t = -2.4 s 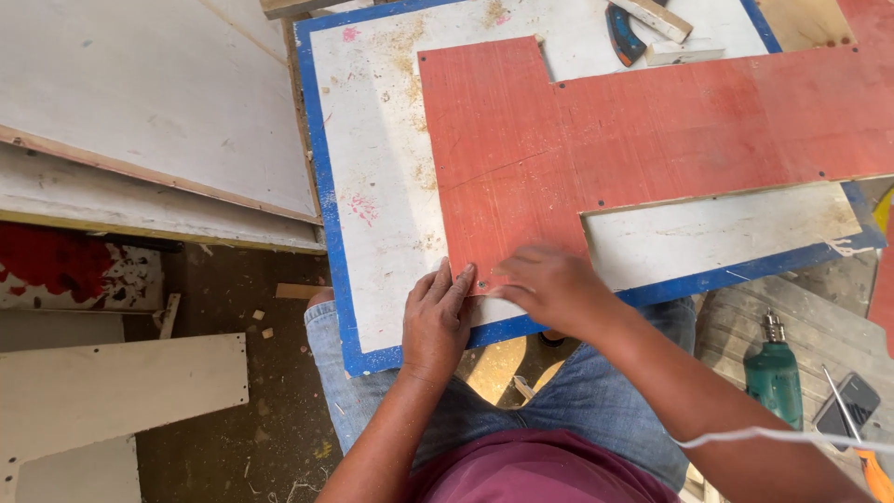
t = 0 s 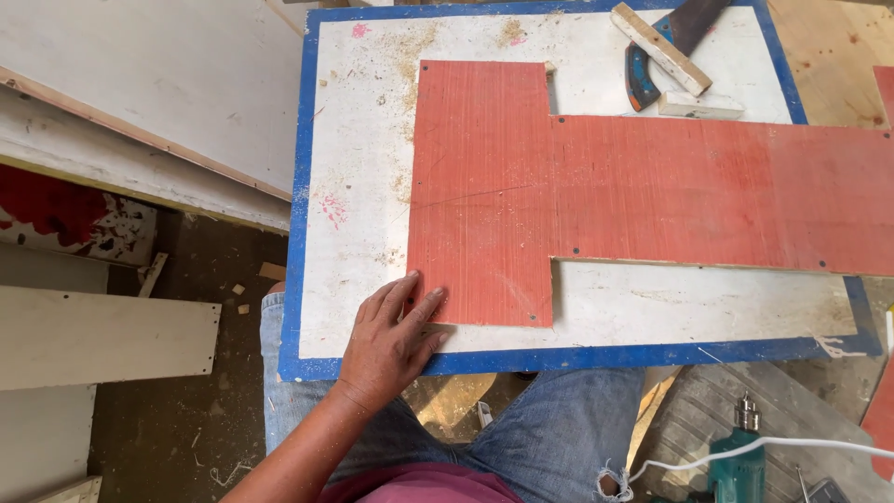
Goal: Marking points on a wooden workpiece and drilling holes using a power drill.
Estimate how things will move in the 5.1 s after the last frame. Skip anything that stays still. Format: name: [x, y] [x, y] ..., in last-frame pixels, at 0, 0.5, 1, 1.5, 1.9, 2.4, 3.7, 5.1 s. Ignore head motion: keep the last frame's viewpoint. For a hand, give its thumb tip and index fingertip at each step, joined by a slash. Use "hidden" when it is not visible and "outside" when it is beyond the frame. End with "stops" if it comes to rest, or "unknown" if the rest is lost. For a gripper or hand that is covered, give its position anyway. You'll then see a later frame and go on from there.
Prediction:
orange-handled screwdriver: [805, 488] hidden hidden hidden [491, 344] [412, 320] [420, 316] [372, 303]
left hand: [444, 335]/[442, 288] [443, 335]/[440, 287] [450, 338]/[437, 282] [434, 322]/[425, 303] [424, 325]/[415, 318] [422, 320]/[418, 318] stops

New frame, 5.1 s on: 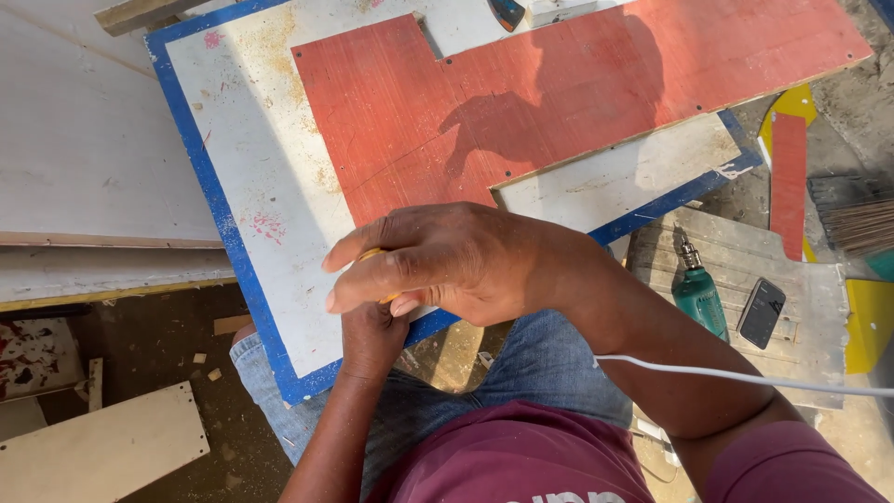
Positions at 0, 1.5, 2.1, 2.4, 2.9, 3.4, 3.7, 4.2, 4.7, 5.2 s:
orange-handled screwdriver: [373, 260] [373, 256] [350, 288] [364, 294] [372, 274] [371, 249] [372, 264] [380, 274] [389, 253] [387, 261]
left hand: [408, 285]/[405, 275] [403, 297]/[396, 271] [397, 301]/[392, 305] [400, 299]/[396, 288] [402, 299]/[401, 272] [407, 291]/[405, 287] [406, 301]/[403, 280] [403, 297]/[400, 272] [404, 292]/[403, 265] [406, 280]/[403, 266]
right hand: [397, 304]/[336, 297] [353, 297]/[349, 234] [373, 294]/[330, 267] [374, 290]/[306, 271] [385, 297]/[344, 261] [382, 275]/[349, 230] [367, 293]/[351, 240] [396, 286]/[337, 246] [385, 288]/[364, 234] [397, 270]/[360, 243]

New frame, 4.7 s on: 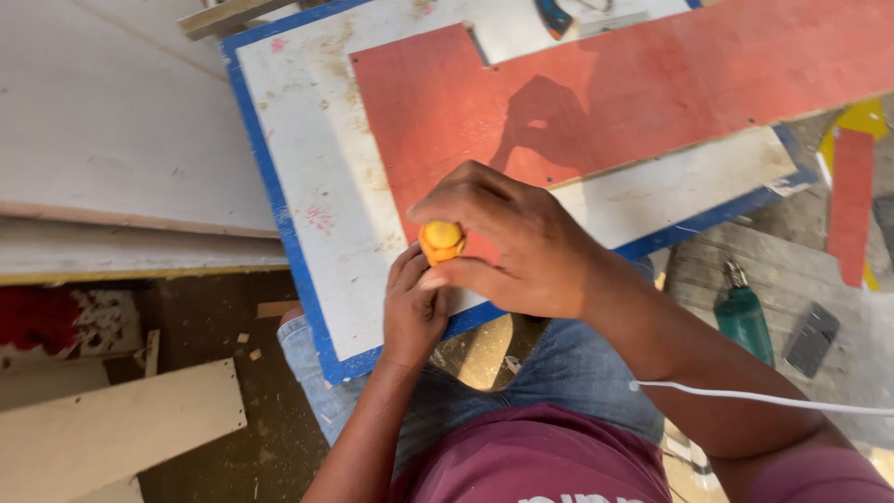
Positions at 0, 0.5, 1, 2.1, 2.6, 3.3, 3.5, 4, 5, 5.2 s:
orange-handled screwdriver: [441, 245] [439, 252] [449, 232] [438, 237] [438, 248] hidden hidden hidden [456, 219] [452, 207]
left hand: [447, 286]/[447, 259] [449, 274]/[447, 261] [451, 273]/[451, 257] [448, 274]/[448, 256] [447, 276]/[449, 250] [477, 215]/[456, 164] [461, 213]/[443, 174] [443, 221]/[434, 206] [473, 235]/[471, 230] [474, 234]/[467, 229]
right hand: [434, 278]/[420, 225] [446, 262]/[416, 233] [445, 258]/[414, 200] [443, 256]/[408, 206] [435, 276]/[408, 229] [406, 322]/[350, 303] [397, 162]/[376, 152] [383, 172]/[357, 164] [412, 272]/[371, 274] [406, 151]/[379, 146]

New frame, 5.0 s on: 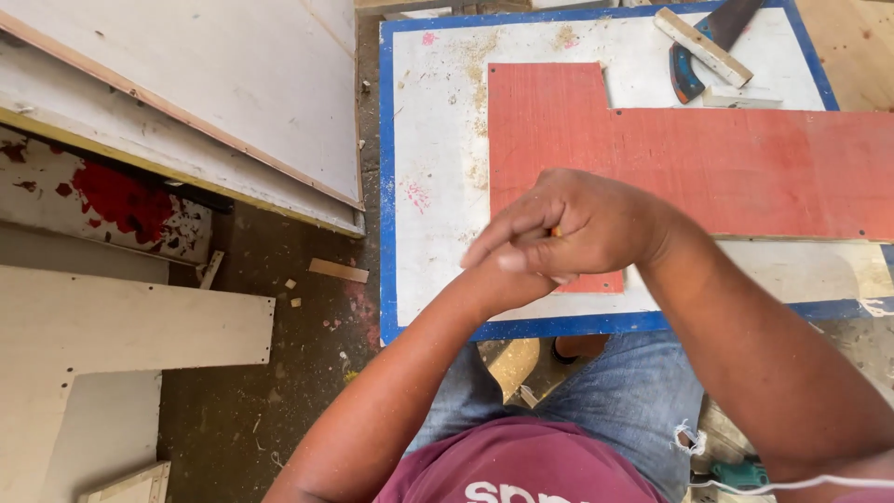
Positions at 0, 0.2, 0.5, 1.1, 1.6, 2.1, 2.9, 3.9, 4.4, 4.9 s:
orange-handled screwdriver: [556, 232] [554, 220] [552, 203] [564, 220] [572, 213] [567, 216] [558, 221] [554, 234] [551, 241] [561, 220]
right hand: [514, 270]/[475, 262] [542, 157]/[518, 147] [504, 236]/[465, 225] [515, 248]/[487, 246] [530, 203]/[505, 197] [552, 165]/[531, 160] [519, 222]/[486, 209] [514, 214]/[486, 208] [503, 284]/[456, 274] [509, 242]/[476, 230]

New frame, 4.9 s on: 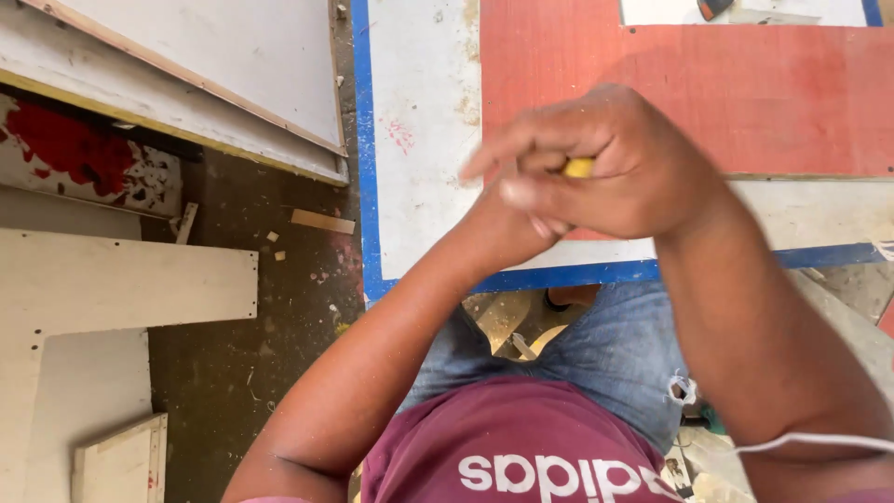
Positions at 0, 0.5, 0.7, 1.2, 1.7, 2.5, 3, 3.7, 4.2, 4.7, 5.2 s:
orange-handled screwdriver: [576, 169] [568, 183] [565, 189] [583, 210] [560, 201] [591, 195] [580, 193] [565, 191] [582, 186] [561, 200] [544, 215]
left hand: [578, 191]/[563, 191] [570, 196]/[564, 197] [569, 223]/[572, 204] [603, 206]/[588, 195] [588, 210]/[573, 200] [610, 209]/[592, 196] [575, 212]/[570, 206] [596, 211]/[582, 192] [593, 228]/[598, 208] [575, 225]/[578, 213] [581, 206]/[560, 215]
right hand: [517, 193]/[478, 178] [546, 114]/[515, 97] [507, 237]/[462, 224] [584, 107]/[552, 94] [613, 67]/[587, 56] [627, 84]/[601, 79] [540, 130]/[507, 120] [565, 128]/[567, 149] [528, 229]/[471, 212] [501, 207]/[464, 197] [550, 119]/[522, 108]

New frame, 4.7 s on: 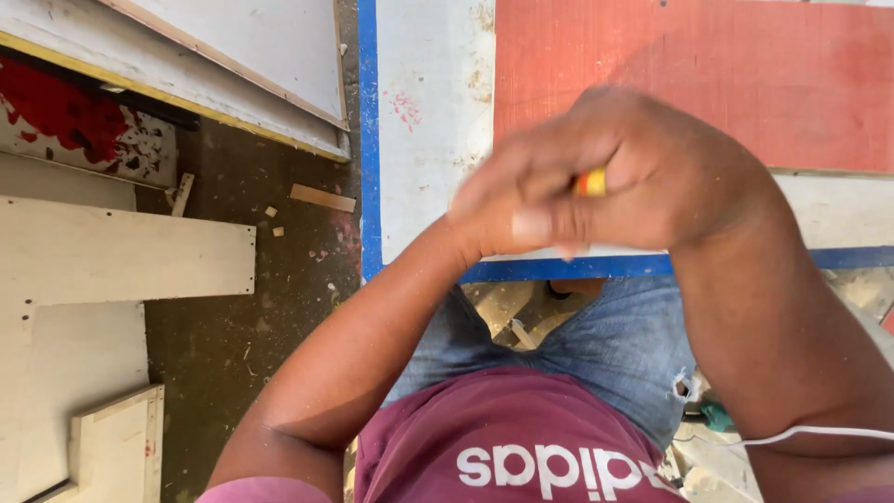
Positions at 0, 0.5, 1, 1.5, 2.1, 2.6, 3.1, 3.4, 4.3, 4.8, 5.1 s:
orange-handled screwdriver: [590, 183] [570, 198] [608, 177] hidden hidden [593, 182] [620, 202] [667, 137] [596, 196] [628, 141] [602, 127]
left hand: [597, 212]/[603, 199] [605, 191]/[583, 199] [632, 184]/[610, 175] [620, 216]/[605, 198] [601, 226]/[592, 205] [595, 217]/[605, 185] [603, 210]/[628, 187] [619, 172]/[599, 182] [588, 225]/[582, 204] [596, 207]/[598, 194] [595, 214]/[590, 208]
right hand: [529, 188]/[489, 175] [590, 90]/[559, 77] [640, 36]/[611, 29] [591, 121]/[556, 76] [561, 122]/[533, 101] [531, 208]/[495, 188] [567, 257]/[510, 220] [623, 52]/[608, 10] [542, 233]/[492, 192] [573, 124]/[541, 99] [548, 128]/[512, 104]

